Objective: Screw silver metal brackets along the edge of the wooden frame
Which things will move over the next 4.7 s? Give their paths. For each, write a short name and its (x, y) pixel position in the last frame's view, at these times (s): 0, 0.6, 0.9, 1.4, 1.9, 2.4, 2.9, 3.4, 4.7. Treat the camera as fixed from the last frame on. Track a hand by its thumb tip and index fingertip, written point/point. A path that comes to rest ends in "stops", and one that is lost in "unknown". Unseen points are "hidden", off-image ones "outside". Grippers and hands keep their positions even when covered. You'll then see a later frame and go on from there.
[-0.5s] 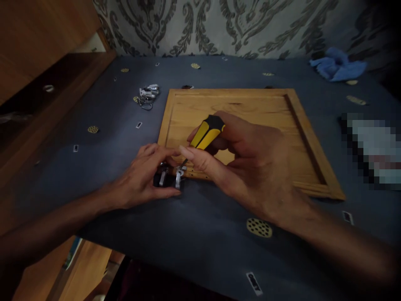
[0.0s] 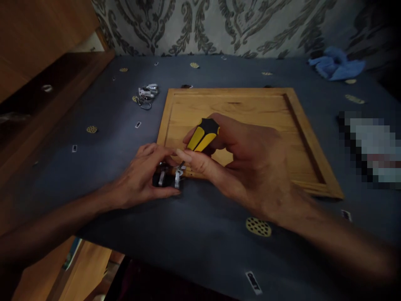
yellow and black screwdriver: (199, 143) (201, 137) (199, 140) (197, 143) (198, 139) (225, 119) (202, 137) (199, 145) (233, 114)
right hand: (173, 147)/(191, 153) (173, 145)/(192, 153) (174, 148)/(190, 153) (175, 149)/(186, 154) (175, 146)/(187, 150) (185, 130)/(200, 137) (171, 147)/(188, 152) (173, 152)/(187, 157) (186, 130)/(209, 134)

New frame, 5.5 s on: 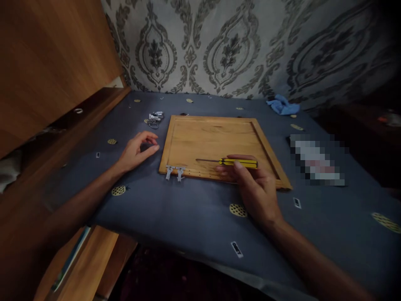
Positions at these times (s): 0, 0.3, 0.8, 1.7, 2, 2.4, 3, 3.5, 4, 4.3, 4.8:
yellow and black screwdriver: (232, 162) (229, 165) (230, 167) (225, 169) (227, 161) (223, 158) stops
left hand: (159, 148)/(158, 141) (171, 193)/(175, 163) (172, 184)/(176, 162) (151, 131)/(148, 126) (152, 127)/(150, 122) (151, 131)/(150, 127) (153, 129)/(152, 127) (150, 133)/(147, 133) (152, 128)/(150, 128) (151, 126)/(149, 125) (149, 136)/(147, 134)
right hand: (233, 159)/(226, 159) (226, 165)/(223, 161) (229, 165)/(222, 162) (223, 171)/(217, 165) (224, 162)/(220, 159) (223, 160)/(221, 156) (224, 161)/(222, 158) stops

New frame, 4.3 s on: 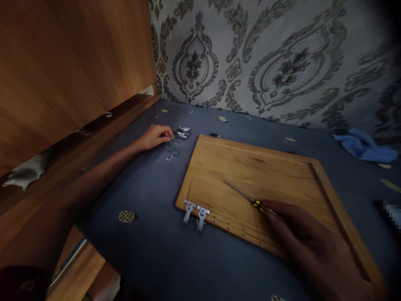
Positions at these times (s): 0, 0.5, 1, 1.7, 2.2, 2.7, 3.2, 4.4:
silver metal bracket: (174, 147) (174, 151) (174, 153) (182, 148) (223, 211) (223, 225) (217, 224) (214, 227)
left hand: (174, 139)/(172, 137) (170, 152)/(168, 148) (168, 150)/(166, 153) (174, 147)/(170, 150) (220, 202)/(218, 204) (216, 221)/(221, 201) (213, 247)/(236, 217) (212, 239)/(229, 206)
right hand: (265, 213)/(259, 207) (264, 214)/(259, 207) (265, 213)/(260, 206) (268, 214)/(261, 205) (232, 231)/(222, 225) (218, 236)/(210, 241) (210, 235)/(209, 256) (235, 243)/(217, 227)

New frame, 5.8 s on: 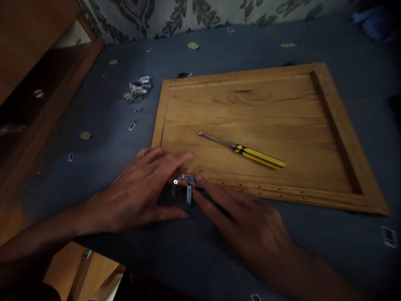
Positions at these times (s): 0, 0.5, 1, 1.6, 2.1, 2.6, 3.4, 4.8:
silver metal bracket: (190, 188) (189, 188) (190, 189) (193, 188) (194, 185) (196, 183) (190, 186) (187, 187)
left hand: (191, 210)/(200, 156) (191, 204)/(201, 163) (189, 202)/(202, 163) (123, 114)/(126, 72) (115, 95)/(120, 94) (133, 113)/(135, 114) (147, 126)/(147, 128) (189, 176)/(181, 180)
right hand: (221, 204)/(189, 192) (214, 203)/(189, 190) (219, 203)/(189, 188) (228, 200)/(192, 193) unknown

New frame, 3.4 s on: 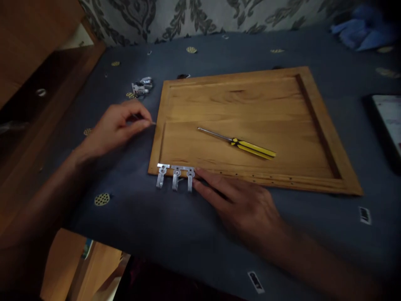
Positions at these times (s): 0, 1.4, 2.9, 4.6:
yellow and black screwdriver: (240, 145) (240, 145) (240, 145) (242, 112)
small silver screw: (154, 124) hidden (193, 170) (191, 169)
left hand: (150, 121)/(149, 124) (189, 167)/(183, 171) (187, 189)/(195, 151) (192, 192)/(195, 150)
right hand: (218, 186)/(192, 182) (211, 188)/(189, 182) (211, 191)/(190, 182) (258, 89)/(254, 85)

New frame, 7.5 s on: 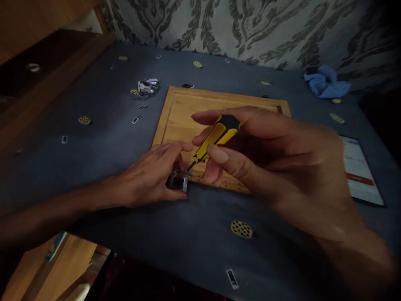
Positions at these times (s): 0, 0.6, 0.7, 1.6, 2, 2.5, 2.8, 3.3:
yellow and black screwdriver: (212, 141) (215, 146) (218, 147) (225, 142) (213, 150) (217, 145) (242, 136) (223, 143)
right hand: (197, 152)/(195, 135) (191, 164)/(206, 150) (188, 163)/(216, 153) (196, 154)/(227, 145) (184, 166)/(208, 144) (184, 165)/(220, 151) (202, 140)/(246, 142) (188, 153)/(225, 148)

